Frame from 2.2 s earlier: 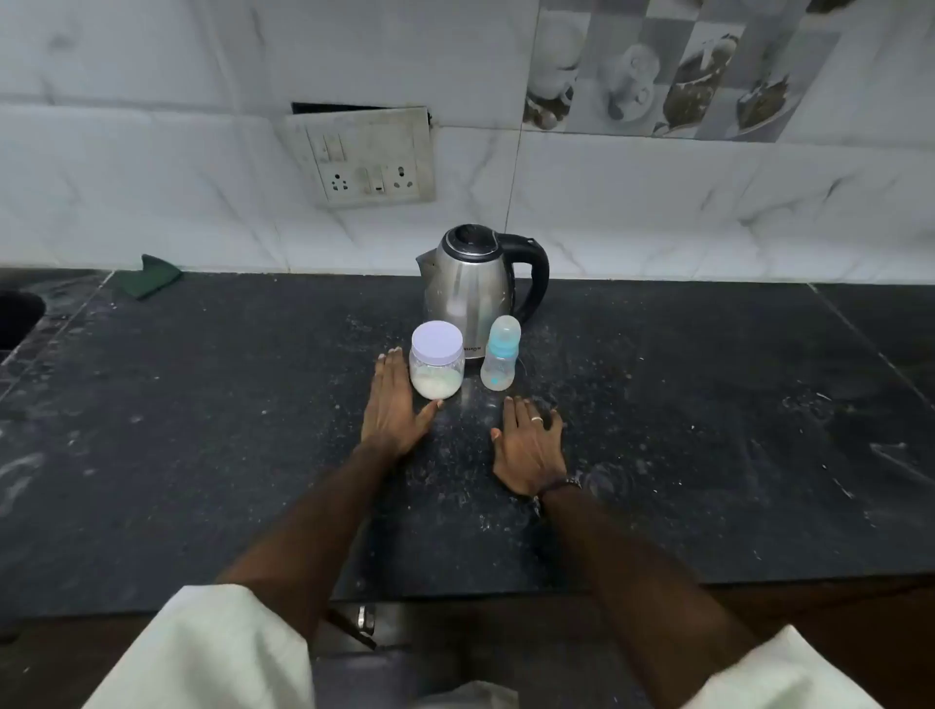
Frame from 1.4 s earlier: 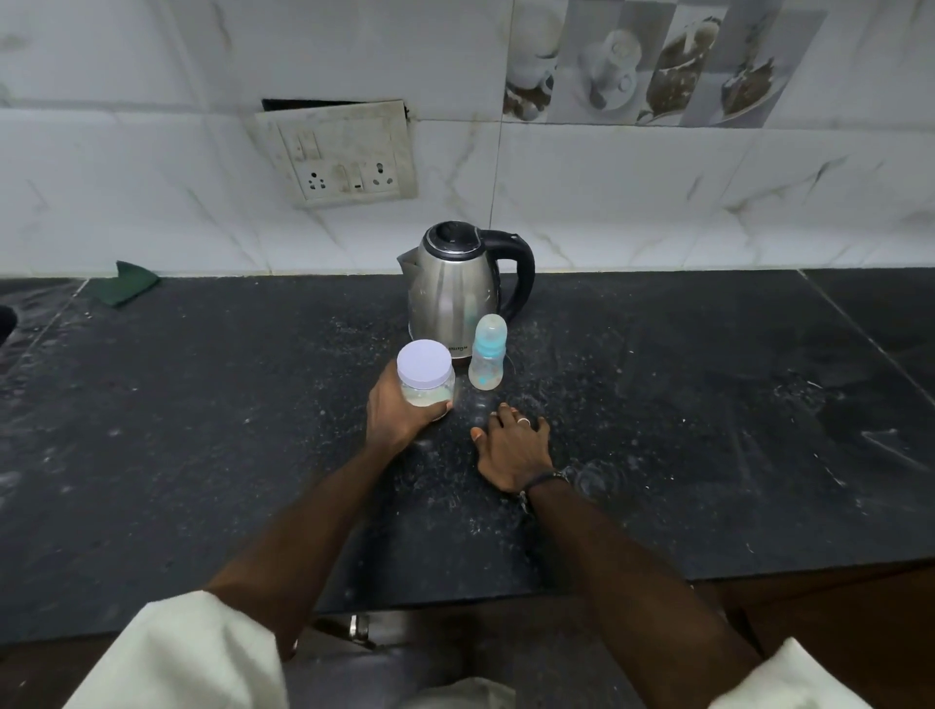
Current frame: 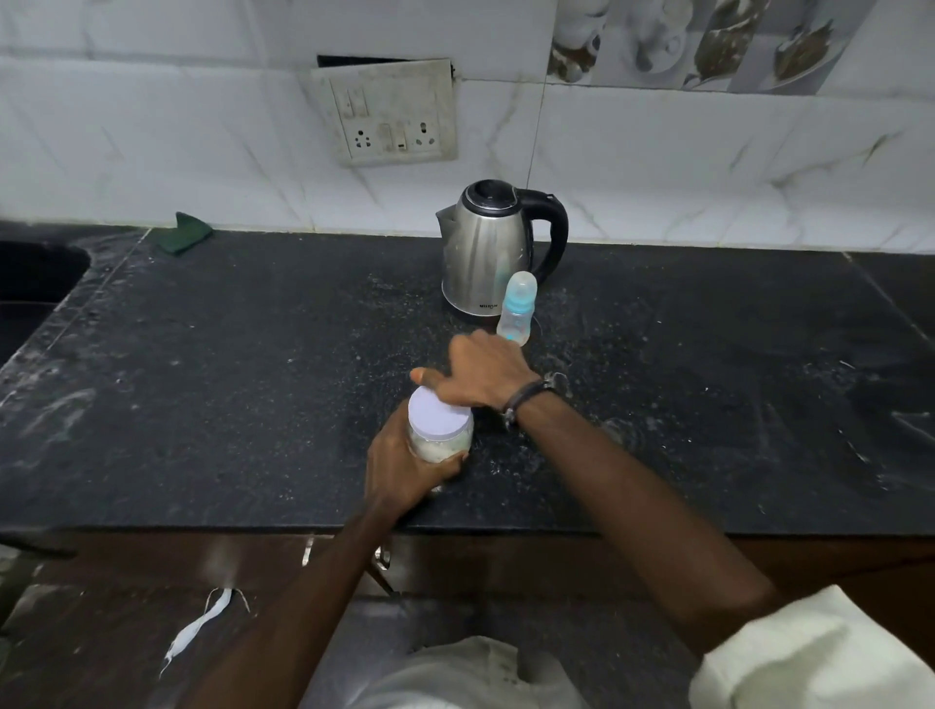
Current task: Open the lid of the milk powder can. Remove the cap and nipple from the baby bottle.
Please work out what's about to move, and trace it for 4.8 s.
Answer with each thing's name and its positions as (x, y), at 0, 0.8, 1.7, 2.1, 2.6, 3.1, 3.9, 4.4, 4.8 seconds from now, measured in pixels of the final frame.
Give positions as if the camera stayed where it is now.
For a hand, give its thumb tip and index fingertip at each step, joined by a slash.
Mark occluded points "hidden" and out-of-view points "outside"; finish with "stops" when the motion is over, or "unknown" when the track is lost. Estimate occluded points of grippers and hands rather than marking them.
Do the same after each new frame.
lavender jar lid: (438, 411) (430, 422) (431, 426) (430, 396) (502, 439) (496, 455) stops
left hand: (464, 458)/(424, 398) (460, 464)/(429, 410) (459, 467)/(429, 421) (460, 467)/(431, 405) (462, 466)/(431, 404) (464, 469)/(432, 406) (469, 464)/(432, 399) (463, 471)/(389, 403) (458, 463)/(386, 405)
right hand: (417, 370)/(469, 374) (448, 441)/(418, 402) (390, 395)/(439, 380) (431, 429)/(425, 383) (513, 466)/(526, 433) (504, 479)/(512, 448) (479, 464)/(512, 432) (514, 300)/(525, 254) (517, 312)/(528, 294)

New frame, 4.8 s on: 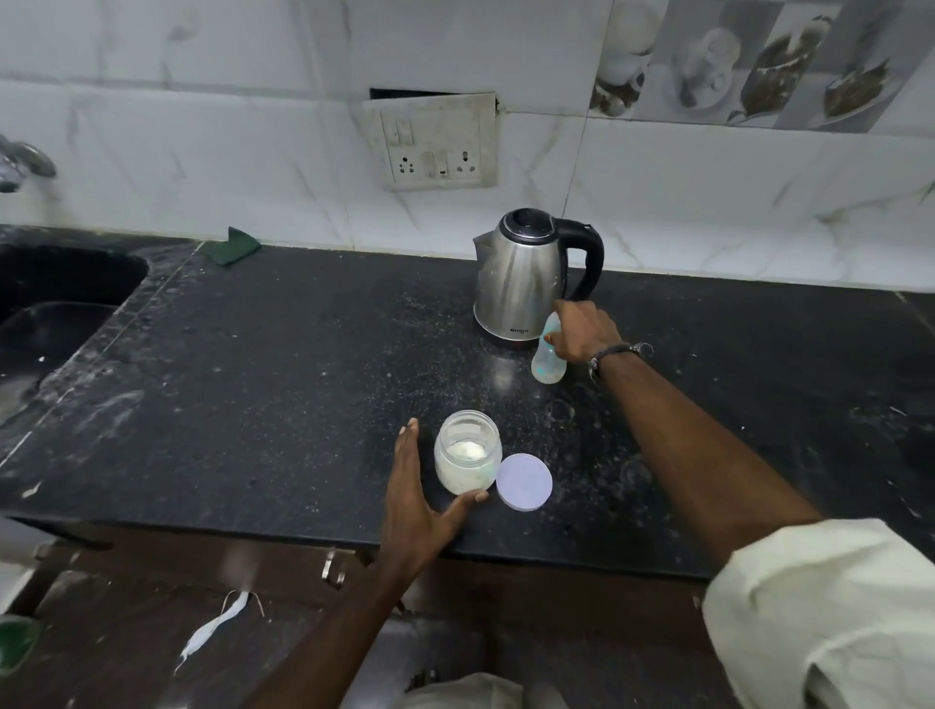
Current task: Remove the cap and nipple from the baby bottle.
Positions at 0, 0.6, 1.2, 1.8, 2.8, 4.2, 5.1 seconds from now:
clear baby bottle: (549, 364) (574, 448) (577, 466) (581, 473) (581, 472) stops
clear bottle cap: (554, 323) (584, 407) (591, 433) hidden (656, 433) hidden hidden
bottle nipple with blue ring: (548, 342) (578, 425) (586, 443) hidden (596, 451) stops
left hand: (483, 488)/(413, 424) (561, 475)/(508, 413) (605, 475)/(603, 444) (606, 483)/(587, 455) (606, 486)/(584, 439) (598, 482)/(583, 454) (598, 490)/(584, 462)
right hand: (548, 339)/(559, 321) (574, 424)/(589, 399) (580, 458)/(599, 430) (578, 423)/(605, 433) (646, 456)/(654, 423) (579, 444)/(614, 440) (574, 444)/(611, 439)

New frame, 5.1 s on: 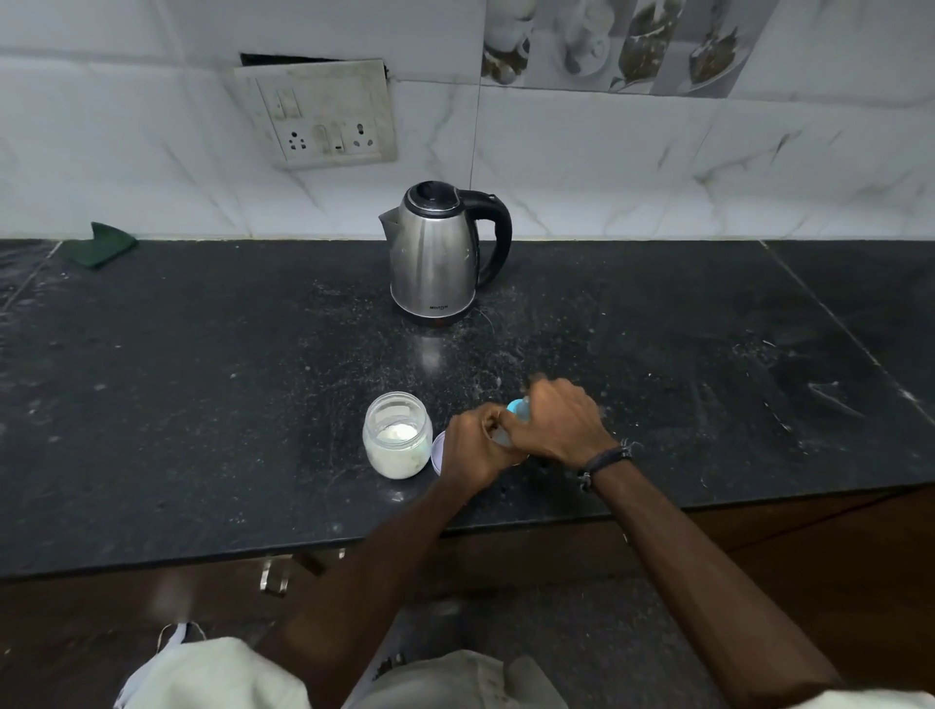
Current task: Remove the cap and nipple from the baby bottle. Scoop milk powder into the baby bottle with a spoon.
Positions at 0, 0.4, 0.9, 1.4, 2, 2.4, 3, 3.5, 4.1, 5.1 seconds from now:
clear baby bottle: (504, 436) (506, 436) (509, 437) (509, 437) (513, 432) (515, 432) (517, 437) (496, 455) stops
bottle nipple with blue ring: (519, 408) (515, 410) (517, 421) (515, 410) (572, 405) (583, 462) (579, 463) stops
left hand: (527, 451)/(512, 427) (527, 453)/(504, 435) (528, 452)/(510, 428) (527, 452)/(505, 434) (532, 454)/(510, 427) (530, 455)/(510, 423) (539, 465)/(494, 397) (535, 448)/(472, 373) (436, 454)/(326, 383) (427, 456)/(383, 408)
right hand: (500, 411)/(534, 401) (499, 416)/(529, 404) (500, 414)/(511, 392) (498, 422)/(518, 394) (564, 430)/(554, 381) (576, 484)/(571, 443) (584, 482)/(572, 438) (558, 420)/(575, 398) (396, 413)/(397, 410) (390, 423)/(397, 432)

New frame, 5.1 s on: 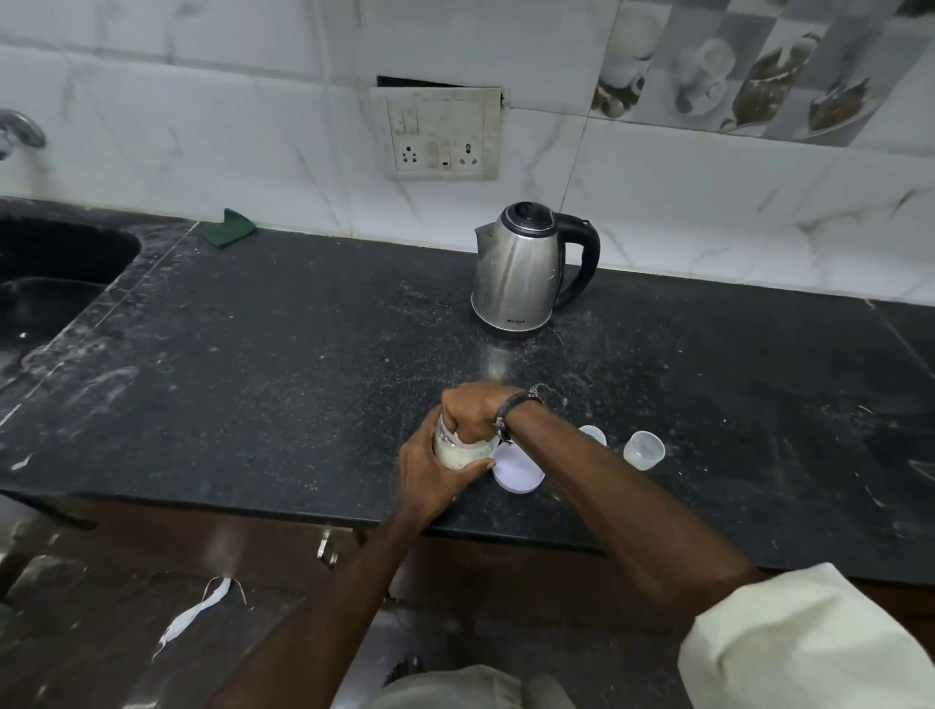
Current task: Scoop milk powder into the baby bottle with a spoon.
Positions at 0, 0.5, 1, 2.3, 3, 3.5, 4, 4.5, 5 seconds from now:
pale green measuring spoon: hidden hidden hidden (473, 414) (478, 412) (499, 393) (580, 389) (614, 420) (594, 437)
left hand: (494, 459)/(458, 406) (494, 460)/(455, 407) (492, 465)/(454, 403) (490, 470)/(455, 406) (493, 469)/(454, 406) (498, 473)/(419, 396) (587, 460)/(514, 368) (609, 483)/(560, 403) (601, 473)/(574, 418)
right hand: (462, 422)/(469, 431) (465, 435)/(460, 438) (462, 422)/(465, 418) (480, 392)/(501, 406) (485, 388)/(503, 410) (522, 368)/(531, 392) (612, 369)/(617, 392) (650, 402)/(660, 427) (609, 413)/(629, 425)

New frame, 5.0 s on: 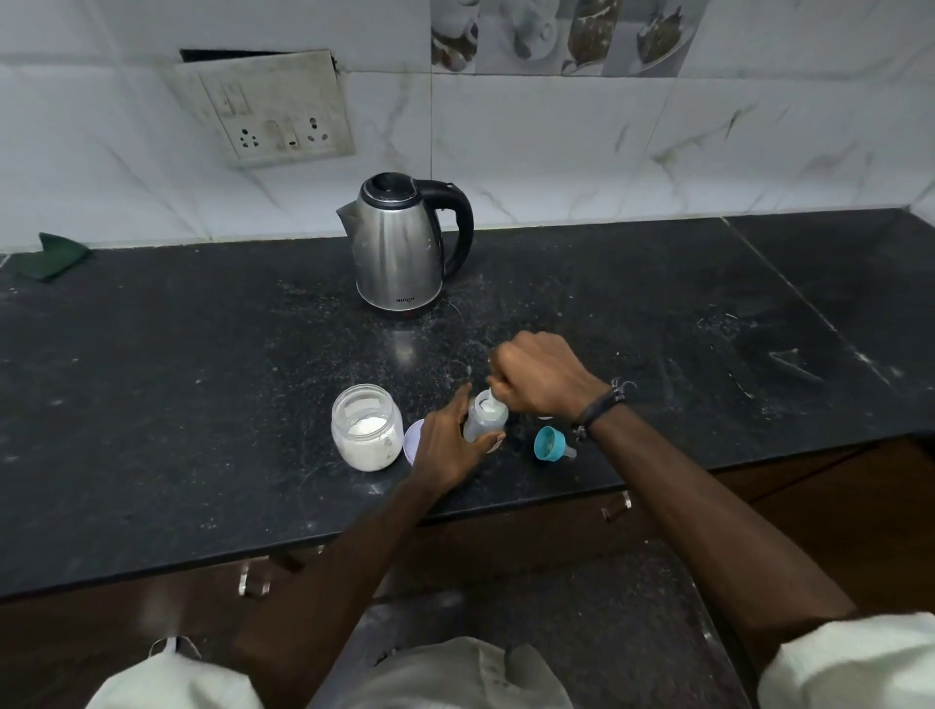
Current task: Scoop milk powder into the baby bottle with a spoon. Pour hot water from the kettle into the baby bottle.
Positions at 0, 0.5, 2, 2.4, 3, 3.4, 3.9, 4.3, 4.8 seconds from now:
pale green measuring spoon: (494, 399) hidden (406, 348) (366, 415) (385, 412) stops
left hand: (505, 432)/(474, 385) (502, 428)/(484, 398) (502, 432)/(483, 398) (483, 435)/(469, 427) (488, 435)/(467, 425) (502, 434)/(483, 400) (507, 434)/(483, 399) (501, 432)/(474, 393) (499, 429)/(471, 392)
right hand: (498, 374)/(516, 382) (496, 393)/(505, 394) (413, 318)/(433, 330) (357, 389)/(388, 395) (366, 346)/(404, 366) (426, 282)/(447, 314) (462, 254)/(464, 280) (452, 191)/(470, 196) (435, 161)/(448, 215)

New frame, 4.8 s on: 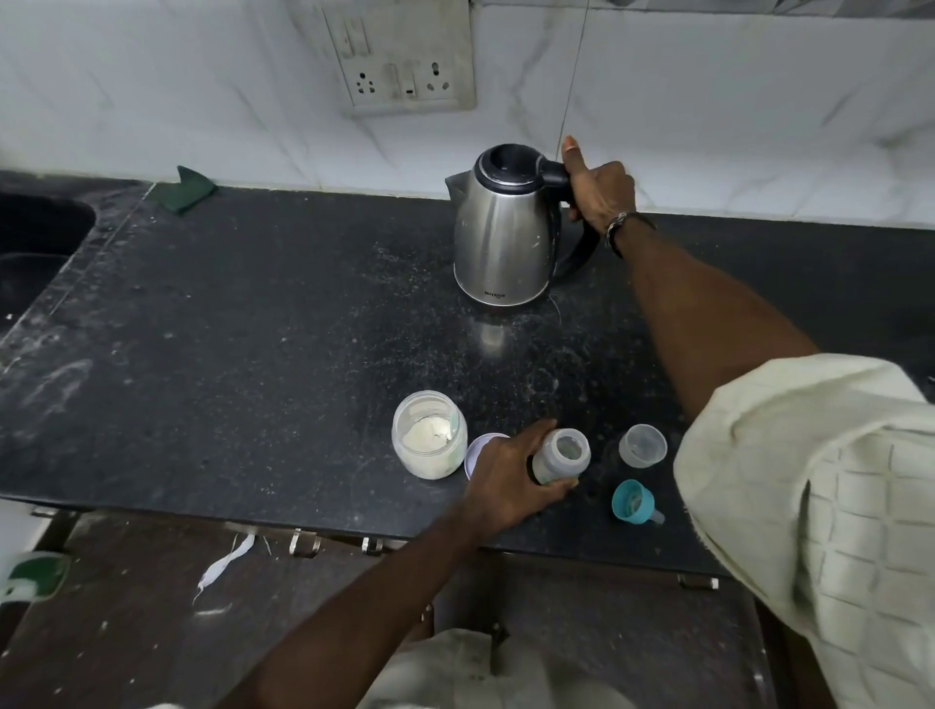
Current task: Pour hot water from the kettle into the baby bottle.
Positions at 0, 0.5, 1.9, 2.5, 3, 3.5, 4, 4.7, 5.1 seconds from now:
steel electric kettle: (505, 228) (519, 263) (653, 356) (652, 362) (654, 370) (655, 374) (662, 377) stops
left hand: (575, 477)/(552, 418) (576, 480)/(557, 424) (578, 485)/(566, 429) stops
right hand: (568, 131)/(569, 197) (593, 199)/(592, 239) (724, 243)/(738, 267) (702, 254)/(719, 273) (683, 262)/(708, 280) (675, 268)/(710, 286) (678, 274)/(715, 290) stops

